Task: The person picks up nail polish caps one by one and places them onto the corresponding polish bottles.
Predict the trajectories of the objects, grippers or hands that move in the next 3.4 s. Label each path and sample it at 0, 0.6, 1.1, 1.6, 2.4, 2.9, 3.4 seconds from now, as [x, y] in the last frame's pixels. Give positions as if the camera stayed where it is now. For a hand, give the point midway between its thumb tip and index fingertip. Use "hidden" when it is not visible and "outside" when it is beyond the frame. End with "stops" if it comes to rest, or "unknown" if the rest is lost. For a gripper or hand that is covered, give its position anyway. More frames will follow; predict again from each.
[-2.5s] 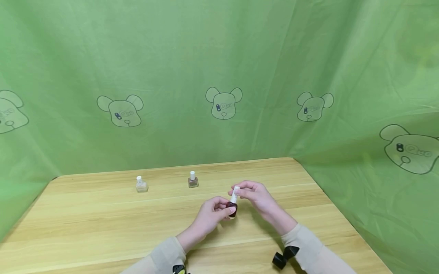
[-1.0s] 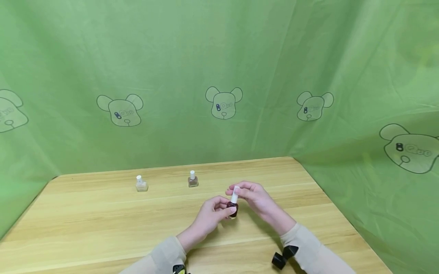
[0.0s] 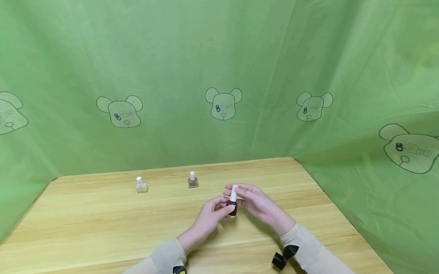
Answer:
dark red nail polish bottle: [232, 209] [233, 211] [233, 214] [233, 211] [235, 198] [240, 188] [244, 181]
white nail polish cap: [234, 193] [234, 195] [235, 198] [234, 197] [237, 188] [242, 180] [246, 174]
left hand: [244, 204] [245, 207] [245, 209] [244, 206] [247, 195] [253, 186] [256, 180]
right hand: [240, 189] [244, 192] [245, 194] [243, 192] [268, 169] [287, 160] [304, 163]

